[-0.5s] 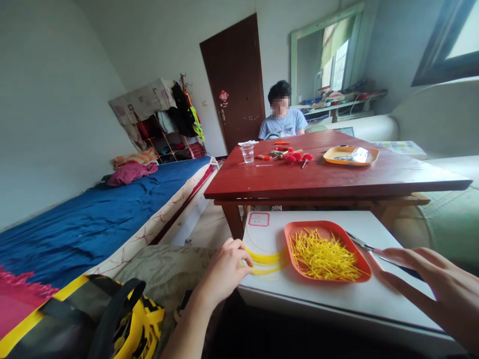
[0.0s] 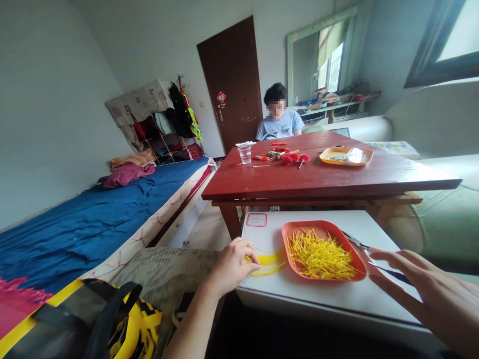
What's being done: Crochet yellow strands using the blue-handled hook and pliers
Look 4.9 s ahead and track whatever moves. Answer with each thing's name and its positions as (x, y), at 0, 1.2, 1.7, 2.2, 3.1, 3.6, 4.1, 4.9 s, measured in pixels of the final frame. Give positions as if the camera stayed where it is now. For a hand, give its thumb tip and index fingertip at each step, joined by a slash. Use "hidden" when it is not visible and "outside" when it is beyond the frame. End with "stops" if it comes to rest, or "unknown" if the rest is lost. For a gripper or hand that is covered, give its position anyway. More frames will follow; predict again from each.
blue-handled crochet hook: (397, 275) (390, 310) (386, 312) (384, 326) (384, 325) hidden hidden (370, 313)
yellow strand: (256, 262) (332, 314) (337, 321) (333, 321) (331, 322) (342, 326) (355, 348) (341, 330)
left hand: (259, 268)/(262, 273) (330, 317)/(316, 327) (337, 331)/(335, 324) (338, 333)/(332, 344) (334, 333)/(331, 336) (344, 343)/(333, 354) (348, 355)/outside (336, 336)/(343, 337)
right hand: (374, 270)/(368, 254) (341, 294)/(339, 308) (342, 301)/(345, 319) (341, 318)/(340, 331) (342, 319)/(340, 326) (359, 334)/(340, 319) outside/(363, 355) (351, 352)/(350, 349)

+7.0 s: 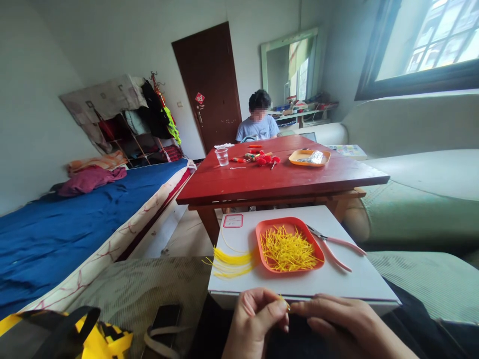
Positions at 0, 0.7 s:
blue-handled crochet hook: (305, 308) (299, 298)
yellow strand: (287, 305) (284, 290)
left hand: (286, 302)/(286, 311) (280, 289)/(281, 308)
right hand: (307, 321)/(285, 311) (293, 303)/(288, 300)

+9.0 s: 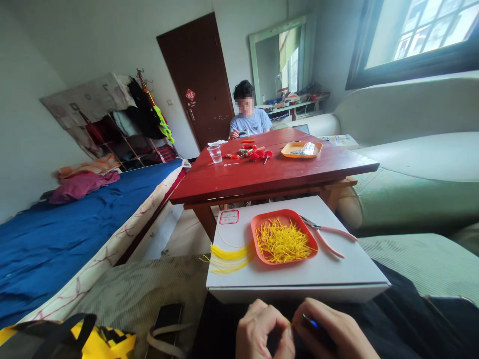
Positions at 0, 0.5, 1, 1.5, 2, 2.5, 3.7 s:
blue-handled crochet hook: hidden hidden (313, 338) (309, 340) (311, 312) (306, 326) (306, 318)
left hand: (290, 323)/(292, 347) (292, 315)/(293, 336) (293, 317)/(293, 334) (292, 317)/(292, 331) (280, 317)/(287, 332) (293, 320)/(286, 339) (290, 324)/(288, 338)

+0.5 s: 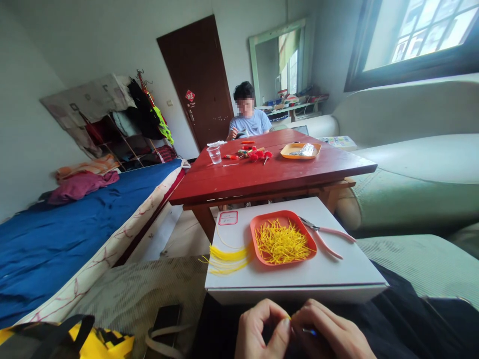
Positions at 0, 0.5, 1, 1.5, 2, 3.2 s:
blue-handled crochet hook: hidden (312, 339) (308, 342) (310, 314) (305, 327) (306, 320)
left hand: (291, 317)/(292, 337) (292, 319)/(292, 335) (291, 319)/(292, 332) (279, 318)/(287, 334) (292, 321)/(286, 340) (290, 326)/(288, 340)

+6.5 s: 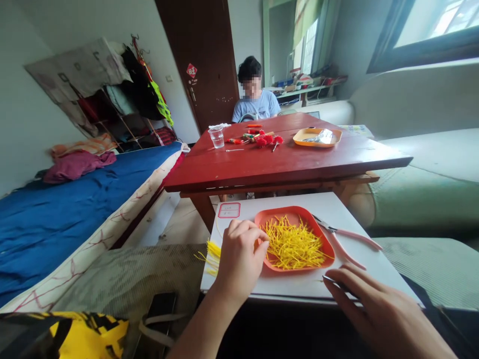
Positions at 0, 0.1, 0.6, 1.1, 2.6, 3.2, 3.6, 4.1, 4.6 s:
blue-handled crochet hook: (341, 286) (338, 282) (348, 277) (361, 258) (364, 236) (348, 229) (359, 220) (350, 223) (361, 222)
yellow strand: (314, 296) (315, 292) (323, 273) stops
left hand: (263, 241)/(269, 245) (266, 239)/(272, 240) (273, 235)/(275, 238) (271, 231)/(281, 233) (304, 232)/(307, 235) (325, 237)/(318, 238) (332, 239)/(319, 244) (341, 240)/(327, 242) (332, 227)/(322, 231)
right hand: (334, 288)/(326, 283) (332, 279)/(326, 277) (340, 278)/(332, 272) (335, 251)/(332, 255) (338, 229)/(337, 240) (324, 222)/(323, 232) (338, 212)/(337, 220) (327, 217)/(327, 225) (332, 214)/(332, 226)

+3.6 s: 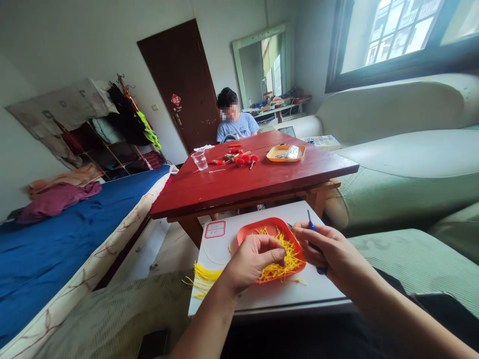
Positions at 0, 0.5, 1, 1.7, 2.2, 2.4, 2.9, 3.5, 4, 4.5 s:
blue-handled crochet hook: (313, 230) (308, 233) (314, 232) (313, 231) (308, 235) (308, 237) (309, 235) (330, 278) (312, 287) (314, 299)
short yellow strand: (288, 237) (288, 240) (288, 234) (288, 235) (286, 233) (284, 234) (285, 238) (271, 247) hidden hidden
left hand: (294, 250)/(288, 255) (299, 249)/(294, 252) (294, 239)/(291, 243) (298, 240)/(297, 245) (296, 241)/(295, 248) (297, 242)/(295, 251) (296, 250)/(291, 255) (268, 248)/(273, 249) (277, 273)/(281, 265) (297, 306)/(299, 294)
right hand: (294, 226)/(300, 231) (289, 231)/(294, 237) (291, 227)/(297, 237) (290, 226)/(297, 236) (290, 232)/(291, 238) (287, 236)/(289, 244) (289, 232)/(293, 244) (314, 274)/(308, 275) (309, 280)/(308, 290) (312, 288)/(308, 301)

